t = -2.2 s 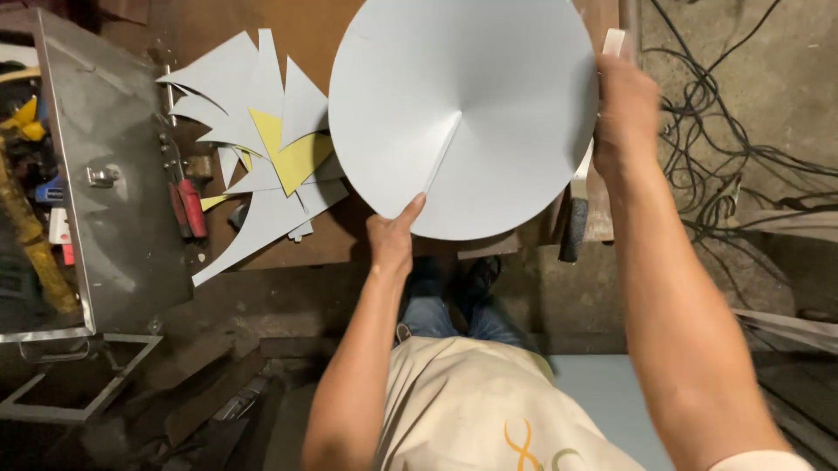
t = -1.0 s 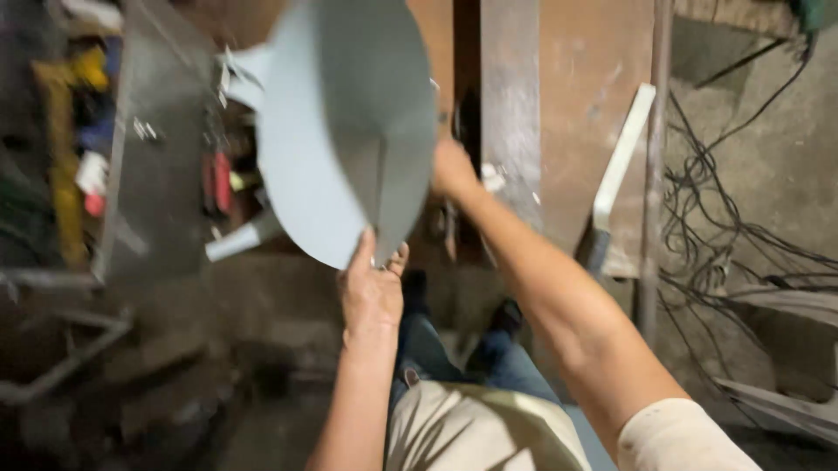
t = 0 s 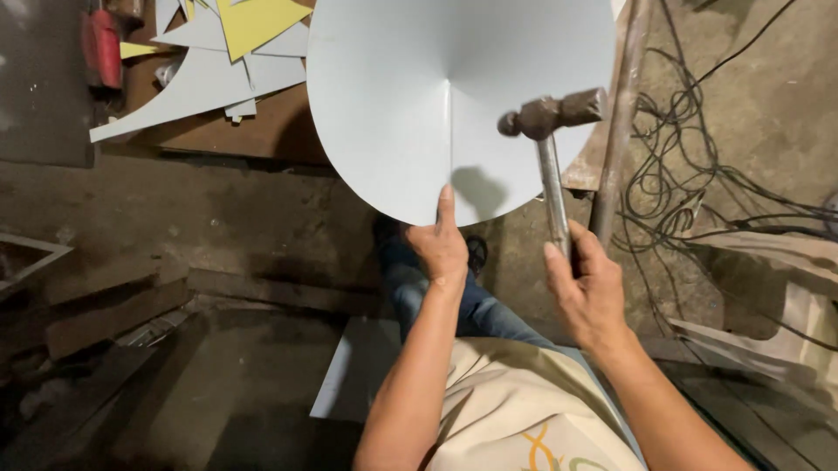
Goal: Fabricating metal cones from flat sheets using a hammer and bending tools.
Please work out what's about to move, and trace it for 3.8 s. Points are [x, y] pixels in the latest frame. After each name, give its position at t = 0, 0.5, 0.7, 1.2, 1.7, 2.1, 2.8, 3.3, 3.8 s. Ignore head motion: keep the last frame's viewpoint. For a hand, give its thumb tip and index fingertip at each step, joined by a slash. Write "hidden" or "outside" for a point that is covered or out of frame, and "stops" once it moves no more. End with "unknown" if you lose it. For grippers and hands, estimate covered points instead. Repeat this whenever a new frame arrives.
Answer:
grey and yellow sheet metal cone: [458, 81] [460, 71] [456, 69] [455, 66] [446, 64] [453, 61] [449, 58] [448, 65] [446, 67]
ball-peen hammer with steel handle: [553, 183] [472, 116] [469, 112] [469, 100] [464, 98] [478, 95] [465, 97] [470, 101] [464, 109]
left hand: [446, 188]/[438, 186] [442, 179]/[436, 179] [442, 178]/[435, 177] [441, 177]/[438, 178] [437, 177]/[432, 177] [438, 179]/[439, 177] [436, 172]/[432, 173] [436, 179]/[430, 180] [433, 177]/[426, 173]
right hand: [547, 249]/[553, 226] [480, 170]/[491, 124] [480, 165]/[491, 120] [477, 159]/[487, 115] [478, 156]/[485, 113] [482, 156]/[492, 112] [478, 149]/[487, 109] [481, 153]/[489, 113] [482, 154]/[489, 119]

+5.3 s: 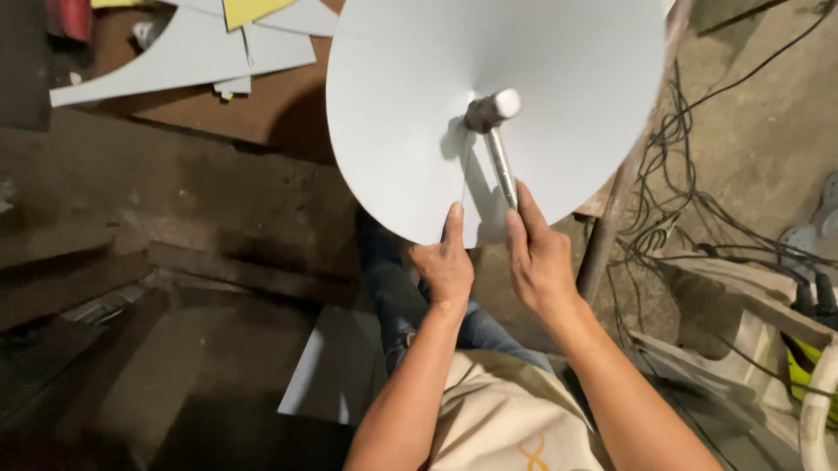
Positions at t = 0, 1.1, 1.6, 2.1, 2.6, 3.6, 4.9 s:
grey and yellow sheet metal cone: [490, 92] [505, 90] [489, 82] [493, 79] [492, 75] [492, 65] [498, 64]
ball-peen hammer with steel handle: [501, 162] [511, 172] [534, 167] [517, 166] [522, 171] [541, 189] [524, 190]
left hand: [455, 207]/[450, 203] [465, 221]/[458, 216] [458, 216]/[455, 214] [460, 209]/[450, 195] [456, 214]/[452, 201] [458, 197]/[450, 188] [462, 192]/[463, 187]
right hand: [520, 212]/[532, 175] [522, 228]/[532, 191] [532, 226]/[531, 216] [522, 212]/[528, 236] [528, 217]/[531, 242] [530, 239]/[540, 252] [539, 239]/[529, 275]

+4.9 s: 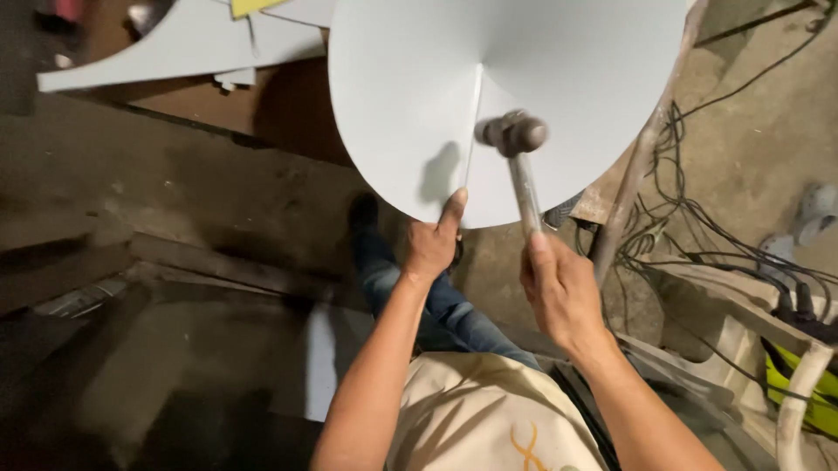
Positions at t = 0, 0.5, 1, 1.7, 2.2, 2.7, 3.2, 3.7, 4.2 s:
grey and yellow sheet metal cone: [498, 71] [508, 67] [516, 57] [511, 61] [510, 64] [504, 60] [508, 50] stops
ball-peen hammer with steel handle: [525, 194] [511, 192] [569, 181] [548, 185] [520, 196] [510, 202] [504, 193] [506, 192] [507, 200]
left hand: [462, 195]/[462, 190] [465, 196]/[472, 188] [472, 181]/[469, 170] [469, 185]/[462, 173] [469, 190]/[467, 182] [462, 192]/[463, 174] [459, 198]/[456, 226] [457, 190]/[459, 220] [458, 193]/[455, 219]
right hand: [540, 241]/[530, 276] [530, 232]/[524, 266] [557, 221]/[546, 217] [540, 220]/[544, 242] [530, 230]/[541, 252] [528, 229]/[538, 245] [512, 224]/[523, 225] [518, 222]/[521, 206] [518, 226]/[523, 218]

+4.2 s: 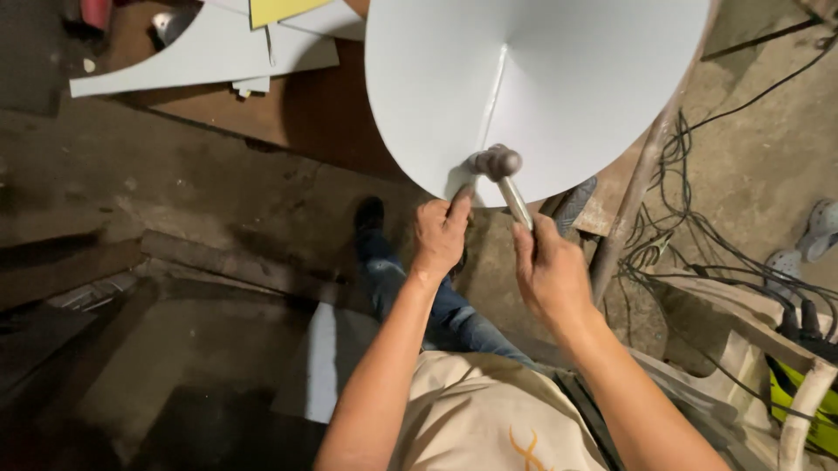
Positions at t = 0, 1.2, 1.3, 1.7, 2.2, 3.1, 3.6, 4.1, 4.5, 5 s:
grey and yellow sheet metal cone: [524, 55] [524, 41] [526, 40] [529, 30] [534, 25] outside [598, 100] outside [537, 357] [548, 332]
ball-peen hammer with steel handle: [516, 201] [526, 201] [523, 202] [505, 195] [509, 222] [604, 201] [791, 235] outside [556, 421] [558, 384]
left hand: [468, 195]/[465, 220] [444, 141]/[437, 139] [446, 140]/[438, 137] [444, 134]/[435, 135] [447, 129]/[437, 126] [375, 78]/[394, 66] [452, 62]/[471, 83] [634, 438]/[636, 381] [549, 324]/[532, 315] [575, 302]/[545, 290]
right hand: [526, 227]/[532, 219] [516, 214]/[538, 181] [510, 208]/[532, 180] [502, 203]/[522, 176] [499, 223]/[519, 194] [599, 210]/[615, 205] [676, 253]/[712, 251] outside [594, 379]/[569, 388] [601, 340]/[577, 351]

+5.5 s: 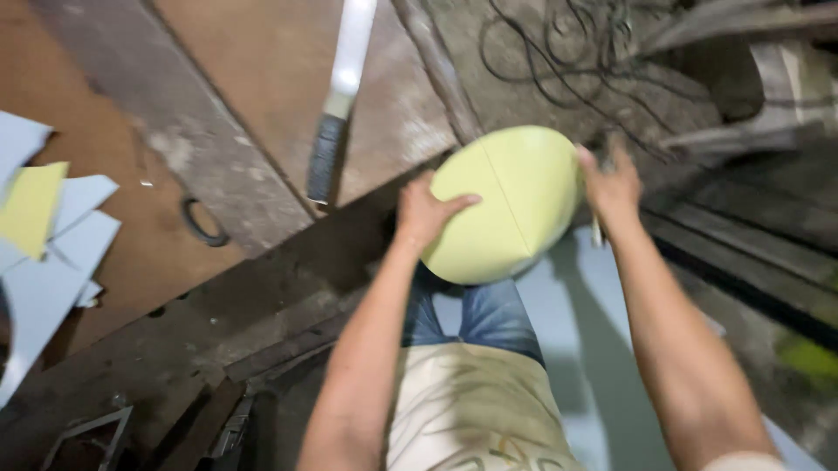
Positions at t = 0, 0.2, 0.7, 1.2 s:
grey and yellow sheet metal cone: [500, 205] [491, 200] [516, 204] [497, 188]
ball-peen hammer with steel handle: [602, 196] [568, 96] [249, 9] [249, 9]
flat metal bar with black grip: [346, 76] [346, 76] [346, 76] [401, 70]
left hand: [477, 196]/[449, 179] [471, 192]/[438, 180] [450, 186]/[435, 162] [460, 186]/[428, 162]
right hand: [583, 154]/[603, 145] [540, 130]/[563, 85] [336, 105]/[361, 116] [408, 165]/[411, 177]

